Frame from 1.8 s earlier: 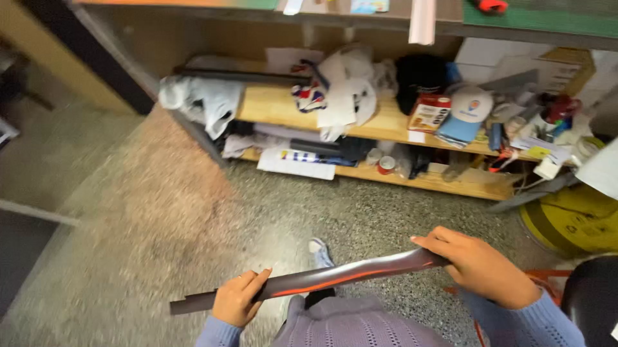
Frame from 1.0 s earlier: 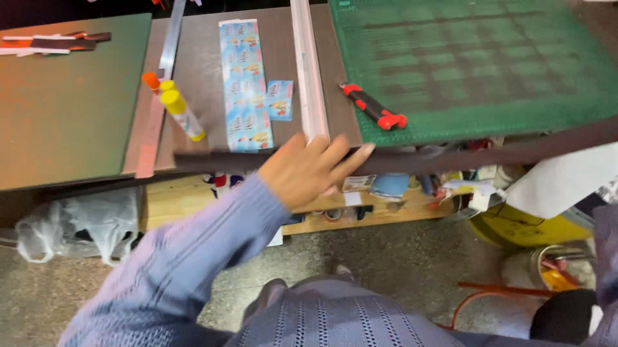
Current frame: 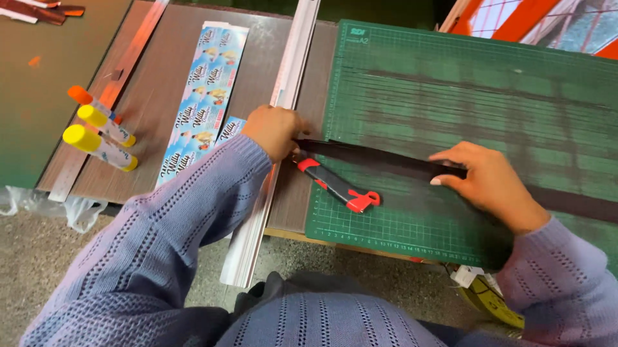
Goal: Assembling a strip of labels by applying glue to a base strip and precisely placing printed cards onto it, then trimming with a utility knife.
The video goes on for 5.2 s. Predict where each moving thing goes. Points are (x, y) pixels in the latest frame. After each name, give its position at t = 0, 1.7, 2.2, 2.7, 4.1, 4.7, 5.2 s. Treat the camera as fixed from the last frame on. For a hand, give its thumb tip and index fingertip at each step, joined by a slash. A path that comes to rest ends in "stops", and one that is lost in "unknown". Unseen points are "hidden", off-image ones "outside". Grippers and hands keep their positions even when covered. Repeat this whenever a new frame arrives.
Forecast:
long dark brown strip: (454, 172) outside outside outside outside stops
glue stick with orange base: (104, 112) (104, 112) (104, 112) hidden (96, 101) outside outside
left hand: (295, 154)/(306, 132) outside outside outside outside outside outside

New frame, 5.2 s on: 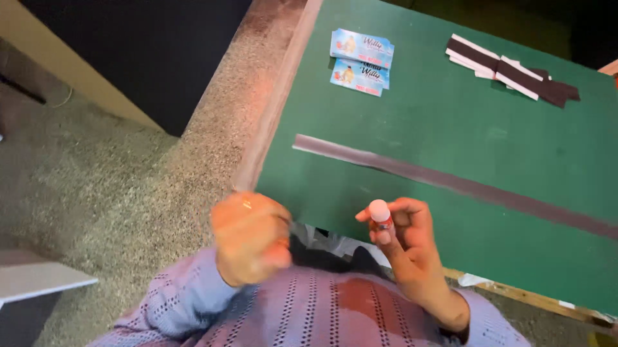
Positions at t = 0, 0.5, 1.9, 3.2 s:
glue stick with orange base: (381, 218) (315, 188) (305, 134) (539, 148)
left hand: (279, 255)/(283, 243) (279, 234)/(287, 205) (290, 184)/(267, 170) (298, 196)/(276, 176)
right hand: (382, 236)/(390, 215) (313, 202)/(325, 192) (292, 133)/(297, 120) (516, 163)/(544, 158)

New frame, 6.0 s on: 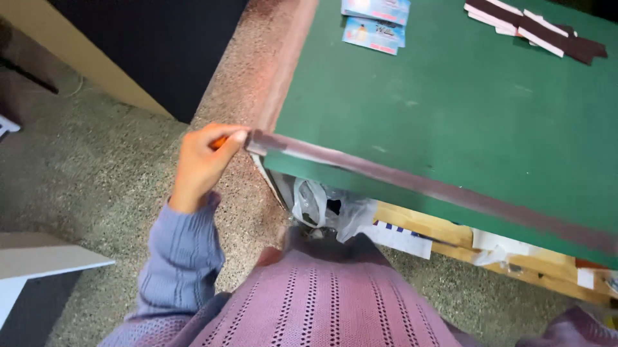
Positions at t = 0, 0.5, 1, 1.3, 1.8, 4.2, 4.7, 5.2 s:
long dark brown strip: (435, 190) (435, 198) (443, 198) (441, 237) (458, 211) (485, 148) (431, 120) (436, 114)
glue stick with orange base: hidden hidden hidden outside outside hidden (590, 204) hidden
orange glue stick cap: (219, 143) (224, 146) (236, 173) (243, 190) (275, 168) hidden hidden hidden
left hand: (247, 140)/(249, 130) (239, 133)/(240, 130) (238, 158)/(239, 152) (257, 183)/(256, 185) (281, 161)/(281, 167) (294, 104)/(279, 95) (247, 101)/(270, 87) (270, 87)/(279, 79)

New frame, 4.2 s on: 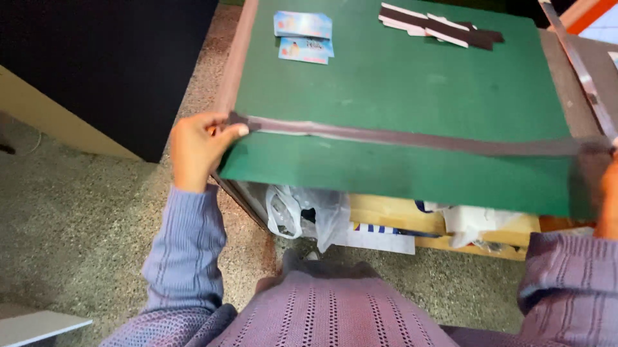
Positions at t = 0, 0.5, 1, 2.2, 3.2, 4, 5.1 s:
long dark brown strip: (415, 140) (364, 125) (372, 120) (372, 103) stops
glue stick with orange base: hidden (517, 174) hidden (259, 91) (254, 106) (307, 92) (306, 106)
left hand: (239, 126)/(224, 120) (190, 130)/(211, 113) (212, 114)/(219, 105) (216, 100)/(222, 104) (217, 103)/(232, 101) stops

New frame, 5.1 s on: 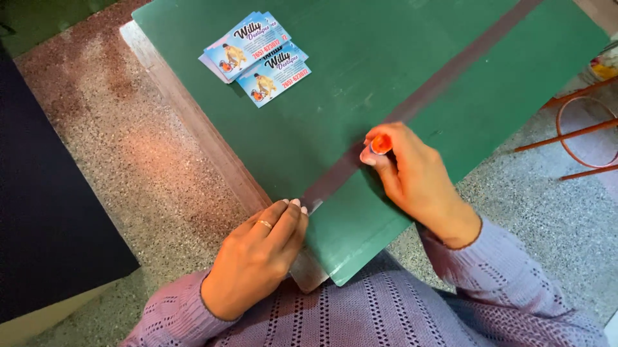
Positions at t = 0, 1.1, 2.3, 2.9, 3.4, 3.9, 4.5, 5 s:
glue stick with orange base: (377, 147) (369, 152) (401, 117) (469, 65) (420, 89) (458, 72) (447, 69) (493, 49)
right hand: (379, 144)/(376, 134) (370, 148)/(369, 140) (401, 110)/(404, 107) (456, 65)/(458, 64) (422, 83)/(429, 81) (452, 74)/(455, 67) (456, 62)/(458, 54) (488, 46)/(494, 44)

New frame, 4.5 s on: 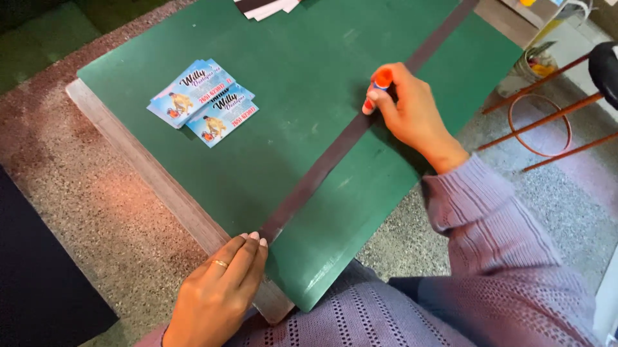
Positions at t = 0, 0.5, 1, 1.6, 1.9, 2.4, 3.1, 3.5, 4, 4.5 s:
glue stick with orange base: (377, 90) (412, 70) (408, 56) (433, 46) (441, 39) (399, 61) (442, 21) outside (372, 166) (269, 208)
left hand: (253, 257)/(262, 242) (253, 256)/(261, 241) (252, 258)/(263, 241) (246, 258)/(264, 238) (247, 256)/(265, 240) (262, 272)/(263, 244) (256, 249)/(261, 242) (231, 237)/(254, 232) (244, 228)/(235, 216) (259, 246)/(255, 235)
right hand: (383, 83)/(383, 76) (408, 67)/(412, 65) (405, 57)/(408, 53) (429, 46)/(430, 42) (435, 42)/(437, 37) (400, 56)/(403, 55) (443, 16)/(442, 16) (524, 4)/(540, 10) (377, 174)/(367, 155) (302, 187)/(270, 206)

